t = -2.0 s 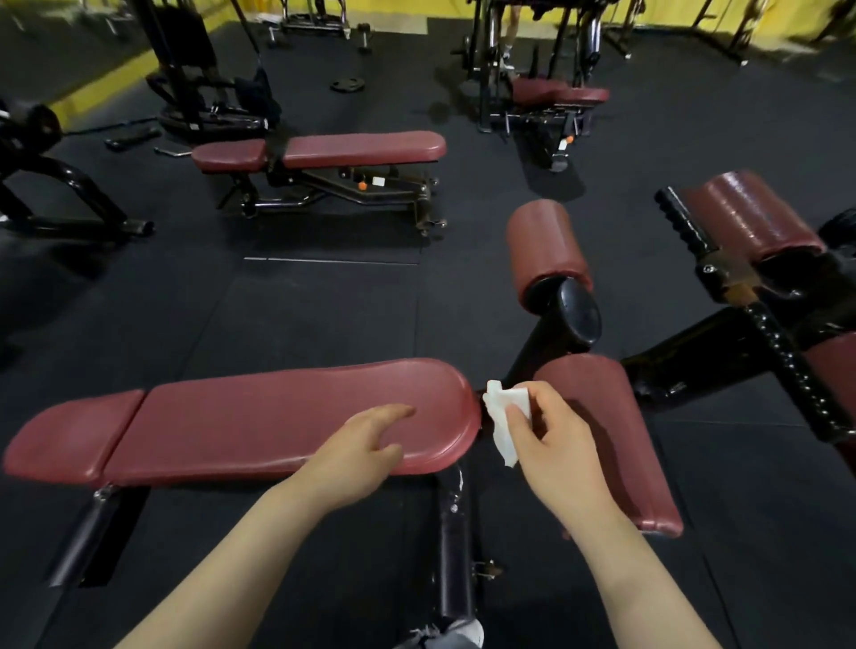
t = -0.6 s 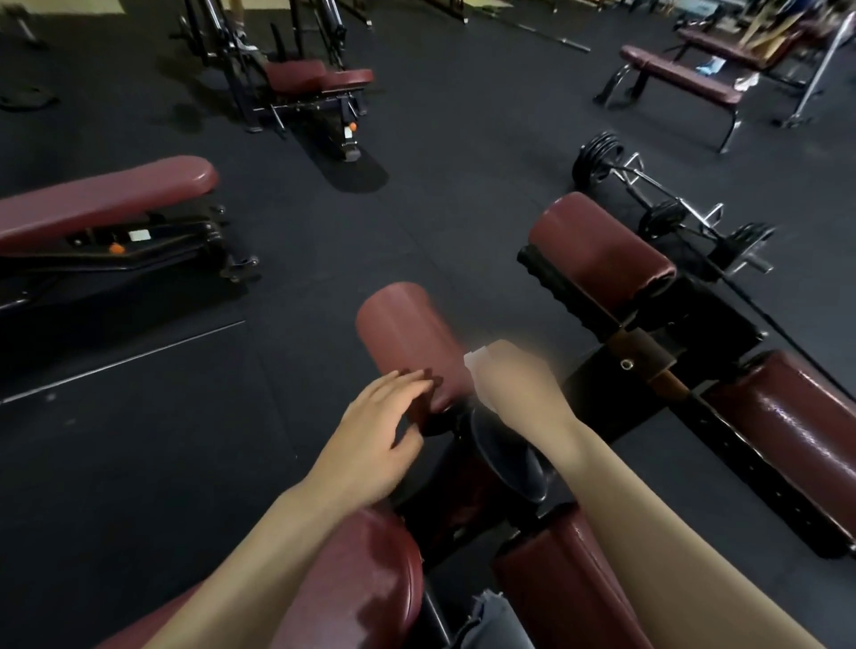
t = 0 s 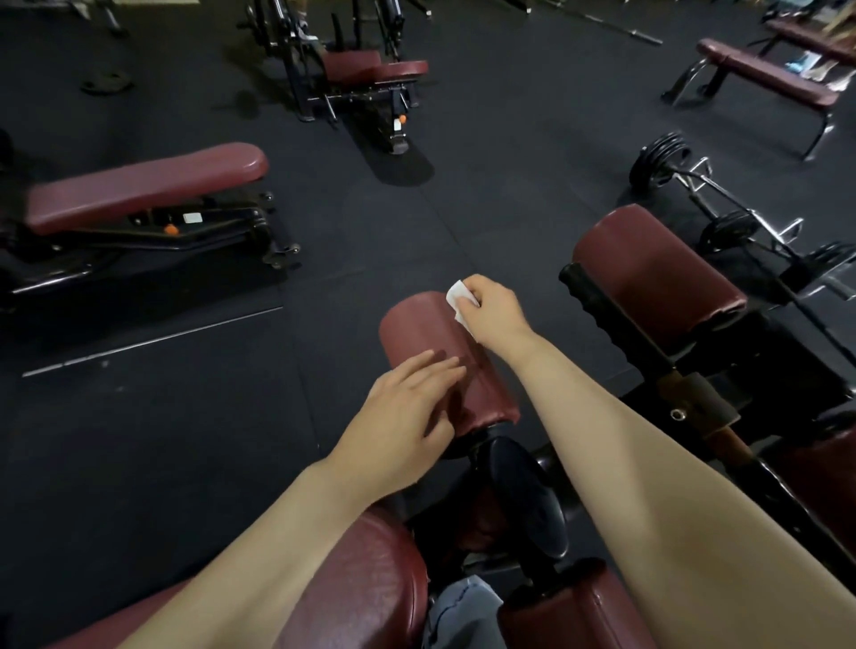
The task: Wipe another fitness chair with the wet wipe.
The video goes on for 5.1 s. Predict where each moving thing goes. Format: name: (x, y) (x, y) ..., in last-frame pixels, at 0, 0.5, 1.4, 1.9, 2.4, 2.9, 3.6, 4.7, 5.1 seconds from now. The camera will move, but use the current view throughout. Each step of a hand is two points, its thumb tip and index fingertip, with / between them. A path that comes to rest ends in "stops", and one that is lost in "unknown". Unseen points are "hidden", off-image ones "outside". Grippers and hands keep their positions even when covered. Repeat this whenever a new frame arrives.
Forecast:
white wet wipe: (461, 298) (515, 409) (431, 338) (486, 414) (460, 382) (441, 335) (466, 408) (458, 349) (424, 276)
left hand: (439, 410)/(464, 362) (451, 384)/(464, 346) (400, 443)/(409, 377) (413, 423)/(424, 347) (385, 432)/(400, 358) (392, 440)/(413, 359) (377, 441)/(400, 357) (383, 429)/(404, 345) (383, 415)/(404, 338)
right hand: (467, 300)/(459, 305) (510, 401)/(518, 411) (441, 336)/(435, 336) (484, 409)/(474, 410) (466, 392)/(453, 387) (449, 337)/(440, 336) (468, 409)/(455, 406) (466, 347)/(456, 348) (438, 280)/(433, 287)

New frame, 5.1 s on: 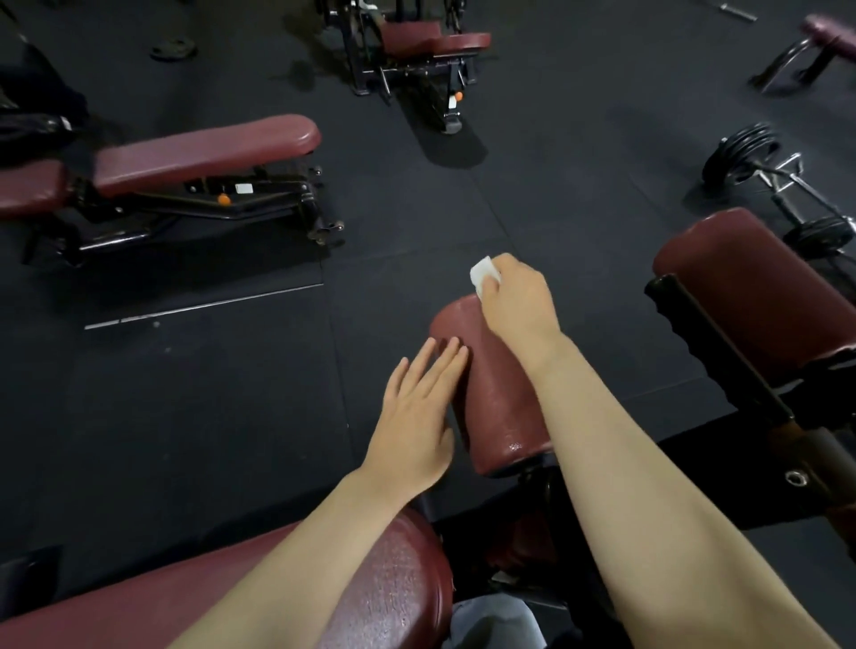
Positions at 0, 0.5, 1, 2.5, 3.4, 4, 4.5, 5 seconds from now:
white wet wipe: (484, 274) (494, 316) (497, 378) (559, 595) outside outside outside outside
left hand: (427, 423)/(457, 343) (413, 436)/(422, 358) (417, 443)/(443, 364) (526, 557)/(551, 536) outside outside outside outside
right hand: (500, 281)/(493, 288) (501, 318)/(496, 319) (509, 378)/(496, 377) (586, 572)/(561, 562) outside outside outside outside

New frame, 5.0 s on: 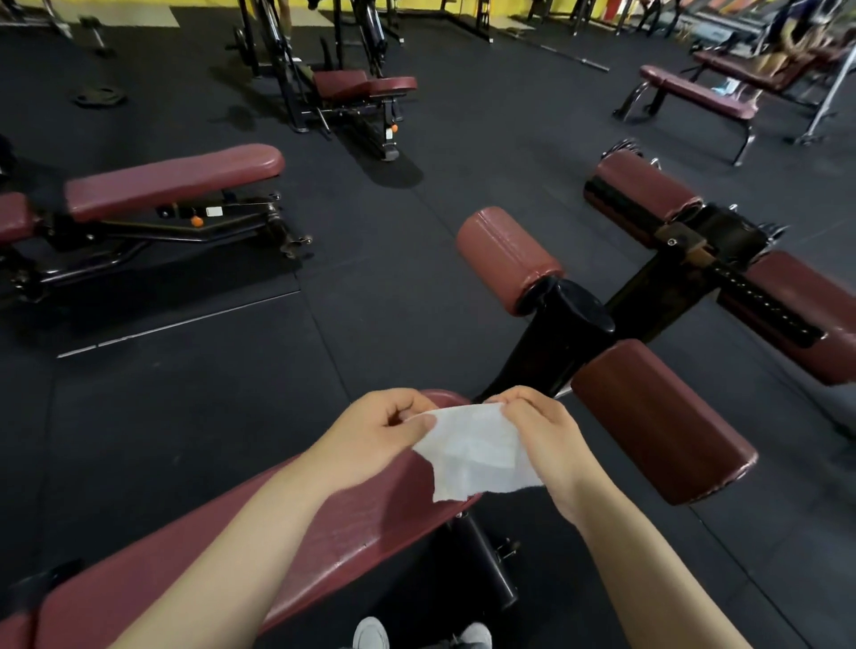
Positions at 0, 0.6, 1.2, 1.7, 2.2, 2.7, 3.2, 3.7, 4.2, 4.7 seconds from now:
white wet wipe: (476, 450) (474, 442) (450, 439) (454, 449) (457, 433) (449, 436) (448, 445) (470, 378) (354, 424) (400, 400)
left hand: (432, 415)/(440, 427) (455, 442)/(454, 391) (408, 382)/(396, 426) (409, 404)/(418, 423) (431, 425)/(434, 400) (418, 410)/(397, 428) (413, 453)/(438, 441) (381, 483)/(370, 466) (321, 534)/(308, 513) (321, 550)/(302, 525)
right hand: (504, 406)/(485, 413) (493, 415)/(484, 411) (491, 442)/(475, 435) (481, 418)/(479, 400) (493, 424)/(484, 396) (483, 425)/(481, 427) (448, 448)/(436, 450) (478, 384)/(474, 376) (343, 443)/(334, 431) (412, 405)/(394, 395)

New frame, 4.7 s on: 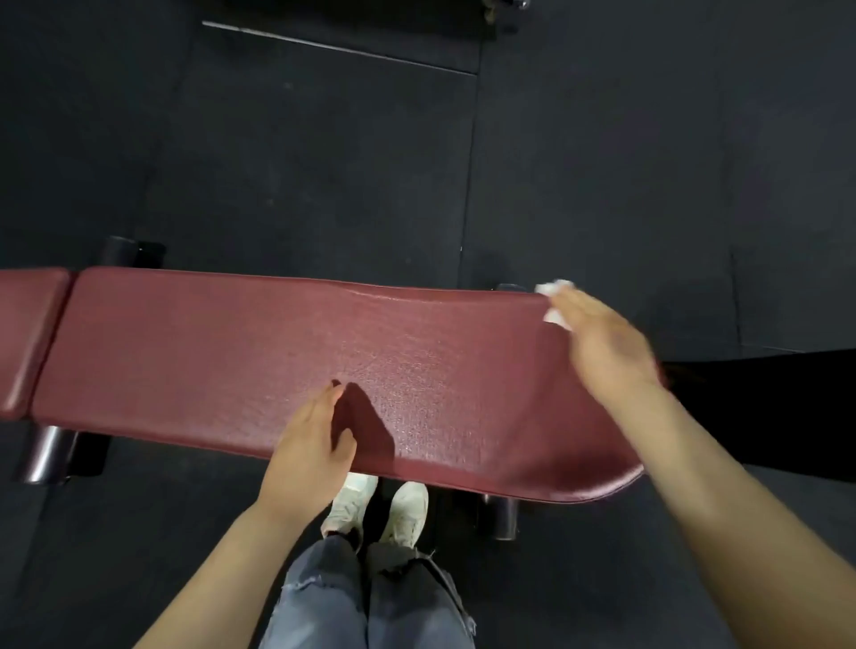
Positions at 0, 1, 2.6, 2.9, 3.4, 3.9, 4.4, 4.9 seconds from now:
white wet wipe: (555, 301) (621, 379) (399, 369) (504, 384) (294, 415) (445, 407) (627, 467) (416, 450)
left hand: (345, 429)/(339, 381) (313, 457)/(316, 408) (281, 500)/(282, 438) (261, 507)/(263, 444) (253, 511)/(257, 449) (269, 509)/(275, 449) (271, 513)/(276, 452) (244, 505)/(242, 446)
right hand: (570, 320)/(550, 289) (619, 418)/(596, 368) (352, 395)/(347, 391) (504, 396)/(503, 370) (330, 458)/(291, 439) (421, 448)/(430, 421) (622, 523)/(612, 477) (428, 489)/(406, 450)

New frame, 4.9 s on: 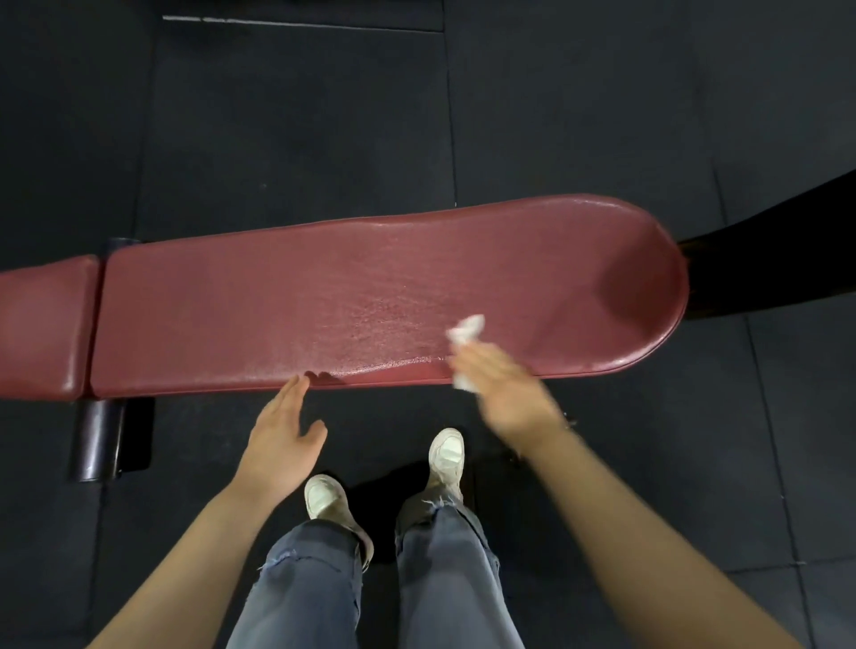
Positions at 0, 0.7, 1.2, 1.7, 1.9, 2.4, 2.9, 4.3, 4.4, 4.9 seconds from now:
white wet wipe: (465, 344) (424, 363) (613, 360) (352, 331) (346, 350) (337, 305) (355, 290) (470, 208) (478, 234) (502, 237)
left hand: (316, 419)/(303, 371) (317, 413)/(307, 365) (368, 396)/(358, 347) (321, 406)/(303, 362) (318, 413)/(299, 368) (324, 412)/(305, 365) (327, 401)/(311, 356) (398, 344)/(389, 302) (399, 346)/(390, 303) (404, 344)/(397, 300)
right hand: (483, 373)/(455, 348) (461, 401)/(425, 386) (625, 396)/(602, 355) (374, 346)/(358, 337) (342, 364)/(356, 358) (368, 296)/(348, 304) (393, 292)/(385, 297) (492, 213)/(486, 200) (508, 247)/(498, 220) (529, 230)/(522, 219)

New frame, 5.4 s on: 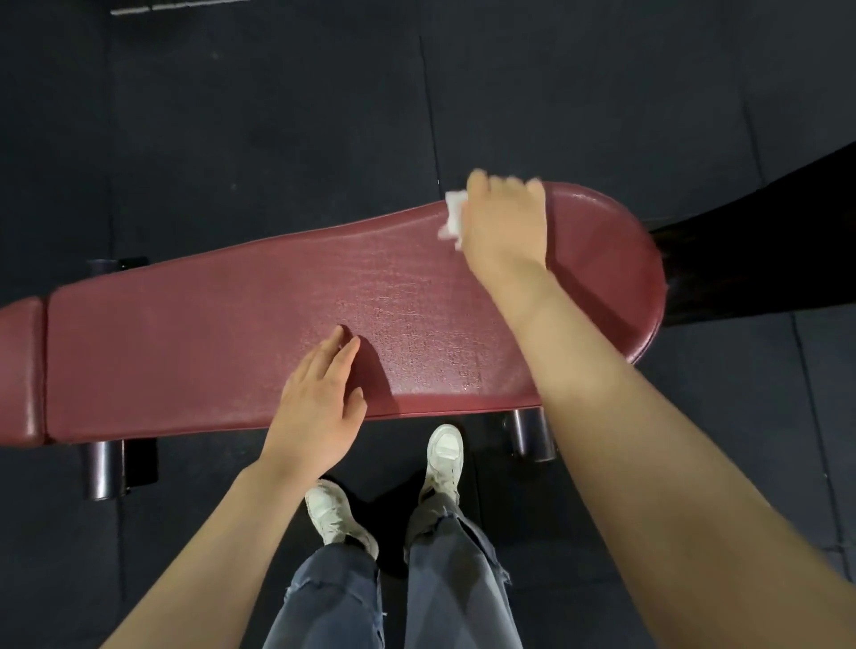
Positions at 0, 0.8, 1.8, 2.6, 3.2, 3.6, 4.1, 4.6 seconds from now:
white wet wipe: (453, 218) (546, 273) (598, 185) (607, 327) (441, 439) (143, 486) outside outside
left hand: (355, 390)/(351, 336) (358, 390)/(354, 337) (362, 389)/(356, 332) (356, 391)/(355, 334) (323, 426)/(336, 361) (88, 505)/(121, 453) outside outside
right hand: (465, 246)/(478, 205) (577, 300)/(576, 303) (621, 167)/(630, 167) (618, 356)/(615, 357) (467, 432)/(466, 455) (181, 499)/(172, 516) outside outside

